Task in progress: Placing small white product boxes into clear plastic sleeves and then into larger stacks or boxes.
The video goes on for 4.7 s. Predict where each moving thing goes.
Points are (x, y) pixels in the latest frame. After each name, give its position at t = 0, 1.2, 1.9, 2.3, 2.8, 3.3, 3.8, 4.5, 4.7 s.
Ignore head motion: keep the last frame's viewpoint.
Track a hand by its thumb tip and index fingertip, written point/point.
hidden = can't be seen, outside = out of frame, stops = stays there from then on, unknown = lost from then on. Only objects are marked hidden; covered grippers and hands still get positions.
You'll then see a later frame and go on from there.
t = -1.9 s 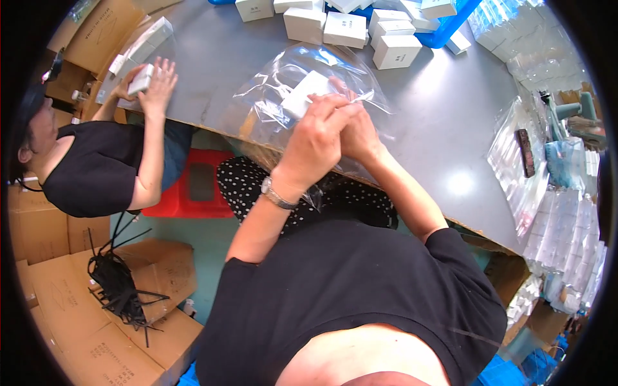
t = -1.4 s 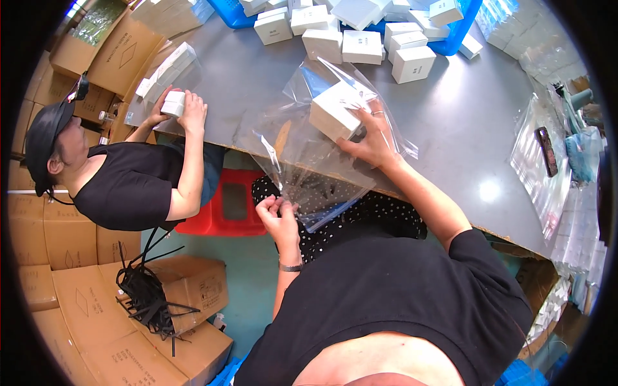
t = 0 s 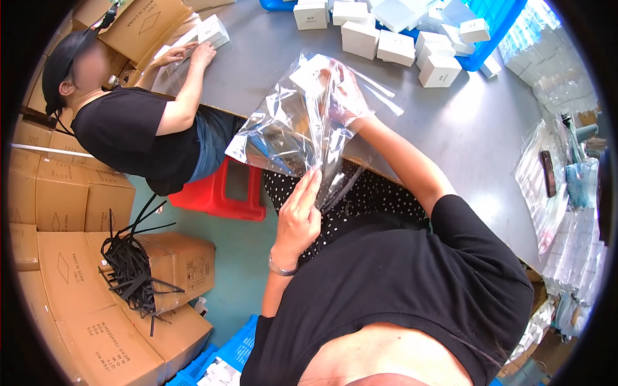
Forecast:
clear plastic sleeve: (299, 130) (313, 132) (331, 129) (331, 129) (331, 129) (331, 129) (322, 121) (322, 99) (332, 106)
small white box: (439, 70) (439, 70) (442, 118) (463, 133) (465, 119) (457, 138) (309, 109) (280, 80) (280, 80)
small white box: (396, 46) (396, 46) (396, 46) (401, 56) (444, 128) (446, 153) (302, 128) (295, 94) (295, 94)
small white box: (436, 52) (436, 52) (436, 52) (436, 52) (436, 52) (436, 52) (436, 52) (436, 52) (458, 84)
left hand: (309, 205)/(320, 170) (306, 202)/(301, 168) (361, 63)/(356, 35) (387, 71)/(399, 38) (426, 121)/(458, 122) (340, 159)/(343, 116) (337, 130)/(338, 122) (341, 135)/(331, 119) (344, 65)/(336, 47)
right hand: (317, 105)/(318, 71) (341, 156)/(325, 149) (437, 135)/(442, 105) (462, 148)/(459, 135) (471, 125)/(443, 114) (449, 163)/(464, 135) (324, 142)/(319, 104) (351, 162)/(347, 157) (443, 93)/(450, 72)

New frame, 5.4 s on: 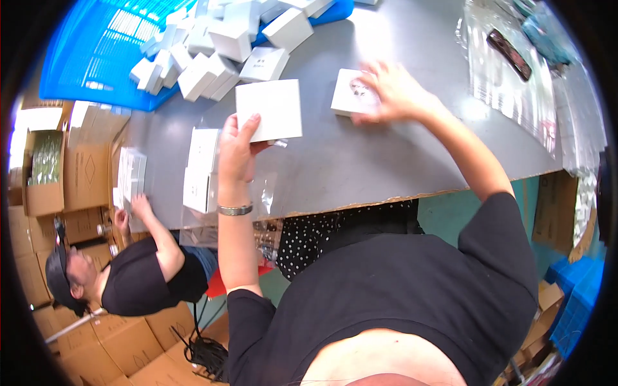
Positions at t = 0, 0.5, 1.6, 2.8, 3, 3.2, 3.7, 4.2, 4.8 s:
clear plastic sleeve: (237, 188) (237, 188) (233, 208) (222, 190) (223, 193) (219, 194) (229, 168) (229, 174) (228, 176)
small white box: (353, 94) (356, 111) (295, 219) (201, 235) (202, 240) (197, 230) (193, 214) (185, 215) (185, 215)
small white box: (269, 110) (283, 159) (302, 236) (211, 250) (214, 254) (207, 244) (212, 223) (203, 217) (203, 217)
left hand: (254, 114)/(252, 113) (300, 166)/(272, 161) (246, 243)/(240, 242) (250, 237)/(247, 243) (258, 239)/(257, 243) (265, 231)/(265, 237) (267, 222)/(266, 228) (270, 229)/(270, 236) (213, 219)/(214, 222)
right hand: (362, 118)/(358, 75) (361, 143)/(357, 102) (337, 220)/(300, 190) (235, 227)/(206, 210) (236, 231)/(207, 218) (233, 225)/(204, 209) (235, 211)/(232, 204) (219, 178)/(212, 166) (289, 191)/(281, 191)

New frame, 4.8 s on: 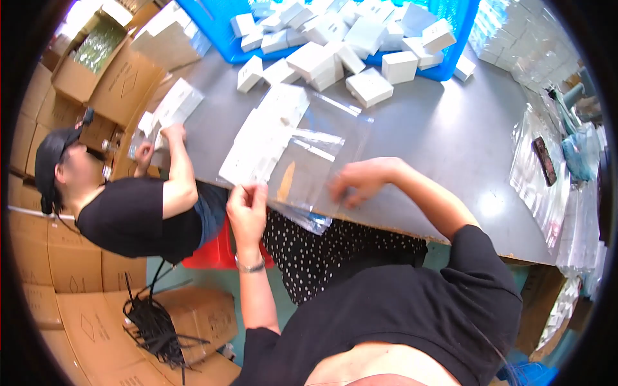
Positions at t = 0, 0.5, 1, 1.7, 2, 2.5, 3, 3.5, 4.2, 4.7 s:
small white box: (369, 87) (410, 137) (481, 166) (420, 162) (325, 168) (314, 112) (309, 120) stops
small white box: (310, 60) (315, 61) (394, 138) (409, 179) (325, 196) (309, 130) (320, 135) stops
small white box: (399, 67) (399, 67) (399, 67) (399, 67) (399, 67) (399, 67) (402, 69) (437, 182) (404, 180) (391, 168)
small white box: (348, 57) (348, 57) (348, 57) (348, 57) (348, 57) (348, 57) (348, 57) (374, 76) (372, 174) (376, 178)
left hand: (262, 184)/(260, 188) (321, 80)/(294, 48) (385, 142)/(391, 134) (305, 186)/(305, 155) (291, 161)/(290, 156) (294, 210)/(298, 187) (306, 122)/(288, 96) (375, 89)/(370, 51) (382, 143)/(372, 175) (333, 191)/(320, 166)
right hand: (344, 196)/(334, 193) (406, 164)/(405, 148) (472, 177)/(487, 159) (420, 193)/(422, 157) (348, 199)/(323, 162) (330, 156)/(333, 135) (408, 75)/(400, 58) (423, 212)/(439, 192) (413, 206)/(405, 180) (400, 192)/(402, 163)

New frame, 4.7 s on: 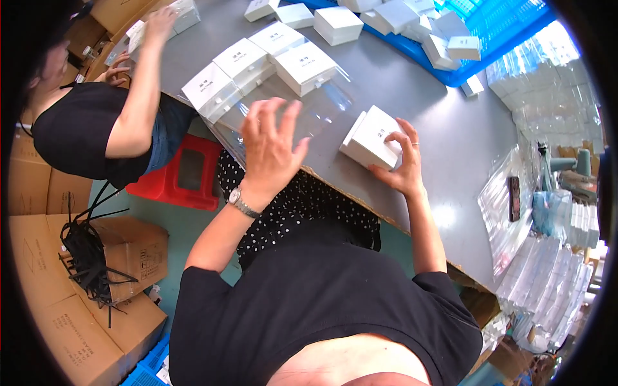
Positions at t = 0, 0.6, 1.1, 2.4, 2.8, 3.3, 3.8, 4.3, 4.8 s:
small white box: (379, 136) (296, 115) (326, 132) (261, 80) (271, 74) stops
small white box: (355, 143) (283, 135) (308, 142) (270, 105) (282, 101) (268, 98) stops
small white box: (338, 20) (338, 20) (338, 20) (338, 20) (338, 20) (336, 18) (437, 123) (441, 177) (433, 167)
small white box: (340, 36) (340, 36) (340, 36) (340, 36) (340, 36) (334, 32) (403, 132) (418, 173) (398, 162)
left hand: (311, 139)/(307, 108) (267, 145)/(248, 116) (251, 142)/(239, 125) (247, 53)/(231, 44) (269, 37)/(246, 32) (283, 99)/(276, 52) (308, 113)/(311, 60) (402, 194)/(417, 142) (390, 181)/(407, 129)
right hand: (374, 166)/(387, 138) (304, 146)/(309, 115) (332, 162)/(341, 131) (273, 117)/(309, 65) (275, 107)/(311, 60) (329, 35)/(339, 15) (431, 139)/(437, 128) (420, 202)/(443, 167) (420, 180)/(443, 158)

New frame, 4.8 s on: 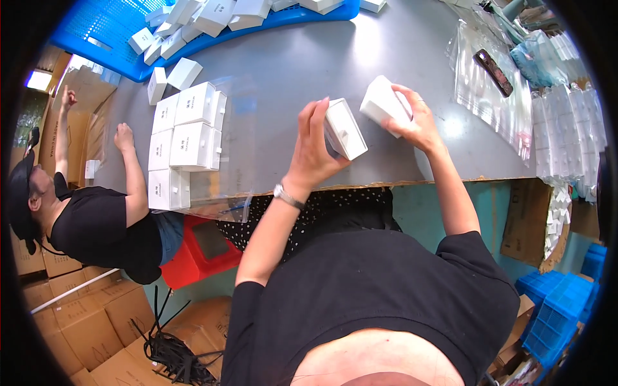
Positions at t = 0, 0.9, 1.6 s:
small white box: (385, 105) (318, 123) (235, 171)
small white box: (345, 128) (308, 147) (257, 193)
left hand: (352, 149)/(324, 97) (324, 173)/(334, 170) (216, 203)/(212, 203)
right hand: (383, 126)/(391, 89) (332, 149)/(325, 128) (272, 179)/(230, 161)

